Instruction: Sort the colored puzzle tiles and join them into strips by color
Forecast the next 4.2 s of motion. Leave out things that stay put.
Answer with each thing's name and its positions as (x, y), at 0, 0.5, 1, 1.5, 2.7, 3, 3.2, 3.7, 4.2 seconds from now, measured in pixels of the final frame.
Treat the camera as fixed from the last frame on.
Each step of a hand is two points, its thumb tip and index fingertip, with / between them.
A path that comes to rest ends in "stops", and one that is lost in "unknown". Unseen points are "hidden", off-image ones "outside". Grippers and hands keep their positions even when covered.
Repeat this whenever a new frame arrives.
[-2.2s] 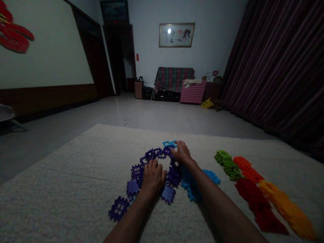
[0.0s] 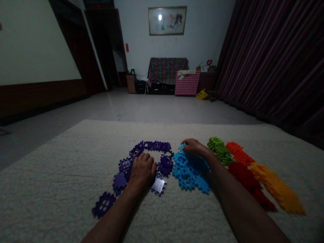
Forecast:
left hand: (154, 162)/(154, 163) (154, 163)/(154, 163) (154, 163)/(153, 164) (152, 160)/(153, 154) (157, 163)/(163, 159) (160, 171)/(164, 168) (160, 170)/(164, 170) (169, 188)/(169, 181) (170, 182)/(173, 177)
right hand: (185, 149)/(181, 146) (173, 160)/(173, 153) (180, 160)/(178, 156) (168, 154)/(163, 147) (166, 172)/(158, 159) (166, 177)/(157, 168) (168, 176)/(159, 166) (179, 187)/(178, 174) (183, 184)/(179, 173)

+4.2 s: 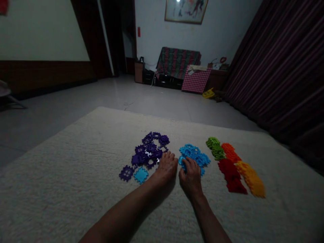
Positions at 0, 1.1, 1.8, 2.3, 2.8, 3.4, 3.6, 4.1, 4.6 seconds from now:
solid light blue tile: (141, 175) hidden (180, 158) hidden hidden hidden hidden hidden hidden
bunch of light blue tiles: (194, 159) (194, 159) (195, 160) (193, 161) (190, 161) (190, 165) stops
light blue open-frame tile: hidden hidden hidden hidden hidden (186, 144) (183, 145) (195, 139) (195, 140)
left hand: (174, 166)/(176, 163) (144, 178)/(147, 172) (180, 158)/(179, 151) (182, 148)/(182, 145) (184, 152)/(186, 148) (174, 145)/(177, 142) stops
right hand: (183, 168)/(181, 161) (185, 171)/(183, 163) (194, 167)/(195, 159) (203, 152)/(205, 149) (195, 154)/(193, 151) (184, 142)/(188, 140) (181, 144)/(185, 142) (192, 139)/(197, 136) (195, 143)/(196, 140)

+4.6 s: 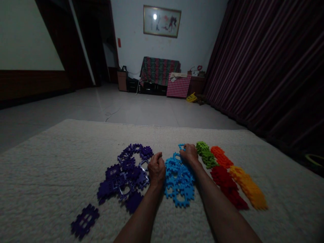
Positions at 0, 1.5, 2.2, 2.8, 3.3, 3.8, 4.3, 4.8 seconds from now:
light blue open-frame tile: (177, 156) (179, 156) (180, 155) (184, 146) stops
light blue open-frame tile: hidden hidden hidden hidden hidden (176, 163) (180, 155) (184, 158)
right hand: (183, 150)/(184, 147) (179, 161)/(181, 154) (182, 158)/(183, 154) (182, 150)/(186, 146) (183, 151)/(186, 146) (175, 164)/(174, 158) (180, 156)/(178, 159) (184, 155)/(186, 157)

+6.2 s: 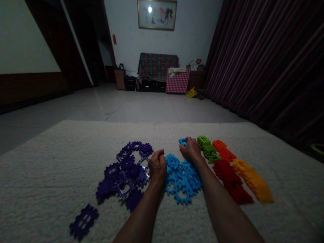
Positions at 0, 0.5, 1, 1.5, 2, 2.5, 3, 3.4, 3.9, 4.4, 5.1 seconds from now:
light blue open-frame tile: hidden hidden (175, 164) (181, 155) (187, 156) (186, 152) (185, 140) stops
light blue cutout tile: hidden hidden hidden hidden hidden hidden hidden hidden (186, 167) (184, 167) (191, 156)
left hand: (161, 156)/(164, 151) (159, 156)/(164, 151) (165, 159)/(168, 153) (167, 156)/(169, 152) (166, 157)/(169, 152) (166, 158)/(169, 153) (166, 158)/(168, 153) (166, 158)/(169, 153) (165, 158)/(168, 153) (168, 159)/(171, 156) (168, 159)/(171, 157)
right hand: (181, 145)/(186, 140) (175, 151)/(173, 144) (175, 167)/(170, 161) (185, 153)/(180, 154) (186, 159)/(187, 151) (185, 154)/(188, 149) (184, 141)/(188, 138) (191, 155)/(192, 154) (184, 171)/(189, 164) (184, 169)/(184, 161) (195, 152)/(192, 149)

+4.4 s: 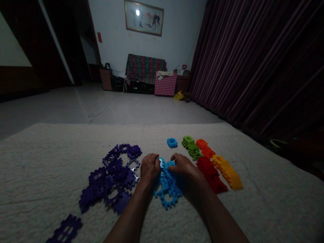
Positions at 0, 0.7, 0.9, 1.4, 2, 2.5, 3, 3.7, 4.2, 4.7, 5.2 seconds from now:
light blue cutout tile: (171, 165) (177, 155) (177, 154) (176, 149) (172, 142) (172, 141) (172, 141) (172, 141) (172, 141) (172, 141) hidden
light blue open-frame tile: hidden (170, 167) (170, 167) (170, 167) (170, 167) (170, 166) (170, 166) (175, 144) (176, 144) (176, 144) (172, 138)
right hand: (171, 167)/(171, 160) (181, 151)/(178, 148) (175, 155)/(179, 149) (174, 152)/(177, 146) (172, 143)/(174, 140) (169, 169)/(172, 163) (170, 172)/(172, 164) (173, 148)/(176, 142) (173, 147)/(177, 140) (173, 147)/(177, 140) (171, 140)/(174, 134)

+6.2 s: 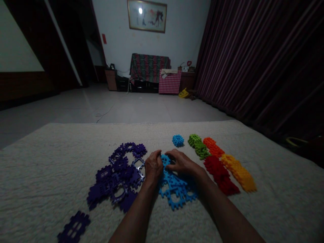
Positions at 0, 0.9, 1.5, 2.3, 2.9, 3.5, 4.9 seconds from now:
light blue window tile: (166, 161) (171, 154) (174, 149) (181, 143) (180, 143) (180, 143) hidden
light blue window tile: hidden hidden (165, 163) (165, 163) (165, 163) (176, 159) (181, 144)

